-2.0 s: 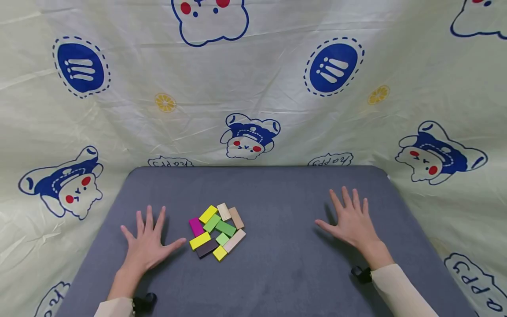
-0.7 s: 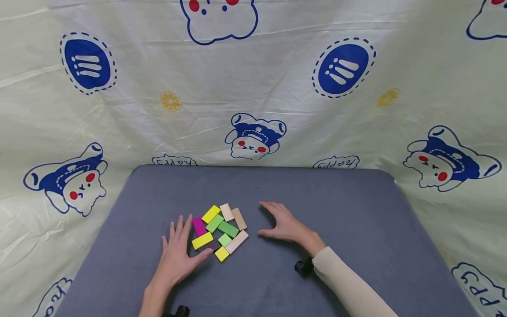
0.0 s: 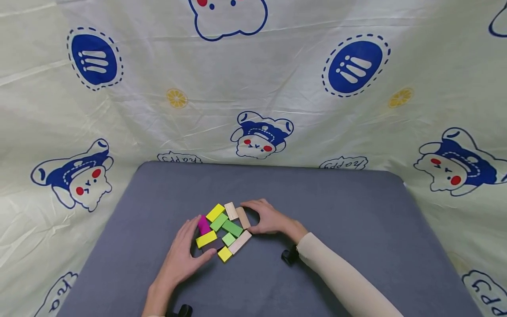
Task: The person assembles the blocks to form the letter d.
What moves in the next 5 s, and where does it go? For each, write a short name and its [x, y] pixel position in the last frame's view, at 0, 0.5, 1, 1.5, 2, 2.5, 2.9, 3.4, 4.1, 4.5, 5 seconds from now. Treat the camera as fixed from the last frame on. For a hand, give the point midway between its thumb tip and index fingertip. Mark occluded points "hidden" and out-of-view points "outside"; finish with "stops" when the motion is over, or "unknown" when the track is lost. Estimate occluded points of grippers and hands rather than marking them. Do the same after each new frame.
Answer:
tan wooden block: [243, 217] [250, 218] [269, 222] [278, 224] [280, 225] [280, 225] [281, 225] [286, 223] [295, 218] [294, 214] [293, 213]
long pale wooden block: [240, 242] [240, 242] [240, 242] [240, 242] [241, 242] [242, 242] [246, 237] [251, 237] [262, 245] [275, 249] [286, 253]
left hand: [218, 230] [228, 234] [243, 234] [251, 235] [253, 240] [254, 241] [257, 237] [262, 235] [275, 244] [286, 247] [297, 253]
right hand: [253, 215] [258, 216] [276, 220] [285, 222] [287, 223] [287, 224] [288, 224] [293, 222] [303, 216] stops

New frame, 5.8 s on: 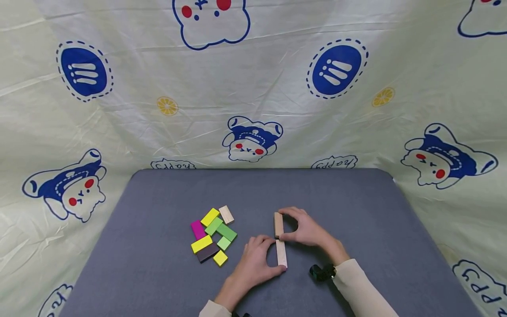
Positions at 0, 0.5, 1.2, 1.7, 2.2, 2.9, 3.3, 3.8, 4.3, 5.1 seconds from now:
short pale wooden block: [227, 215] [227, 215] [227, 215] [227, 215] [227, 215] [227, 215] [227, 215] [226, 214] [226, 214] [237, 204]
left hand: [290, 252] [290, 252] [290, 252] [290, 251] [282, 246] [251, 220] [242, 211] [238, 210] [237, 212] [248, 204]
right hand: [286, 222] [287, 224] [287, 223] [287, 223] [286, 231] [285, 236] stops

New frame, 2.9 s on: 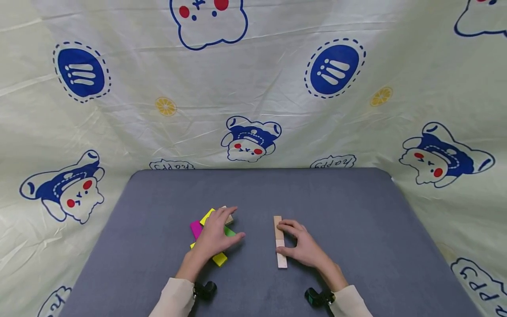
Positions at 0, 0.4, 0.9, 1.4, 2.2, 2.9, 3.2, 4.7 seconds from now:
short pale wooden block: [227, 217] [227, 217] [225, 214] [225, 214] [236, 205] [261, 205] [269, 206] [276, 208]
left hand: [250, 220] [241, 211] [237, 210] [236, 212] [247, 204] [270, 203] [278, 205] [284, 204]

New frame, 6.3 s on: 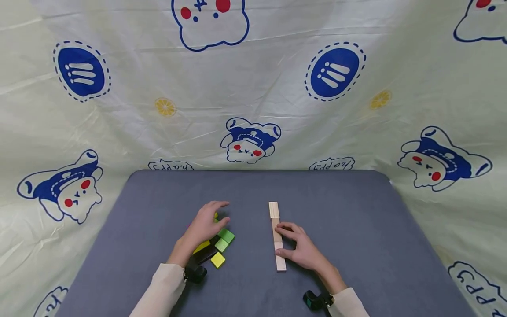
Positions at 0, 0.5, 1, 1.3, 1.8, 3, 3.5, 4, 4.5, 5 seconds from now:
yellow block: [215, 216] [215, 216] [215, 216] [209, 218] [210, 215] [210, 212] [214, 198] [238, 192] [256, 190] [267, 188]
left hand: [239, 211] [215, 212] [212, 214] [214, 214] [219, 211] [220, 212] [224, 199] [248, 191] [266, 189] [276, 188]

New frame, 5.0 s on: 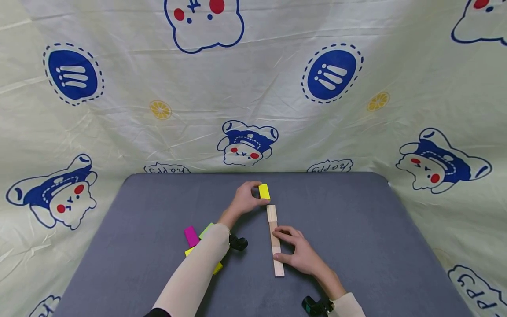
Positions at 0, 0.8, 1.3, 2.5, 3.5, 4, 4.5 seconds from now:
left hand: [274, 191] [278, 195] [277, 195] [235, 221] [200, 230] [205, 229] [200, 236]

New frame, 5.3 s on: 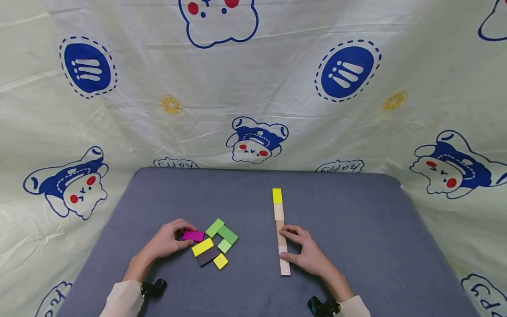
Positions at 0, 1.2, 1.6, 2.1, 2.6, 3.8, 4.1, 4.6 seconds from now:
magenta block: [193, 236] [233, 218] [246, 219] [259, 219] [265, 219] stops
left hand: [206, 234] [244, 217] [257, 219] [269, 219] [275, 219] [276, 219] [277, 216] [261, 220]

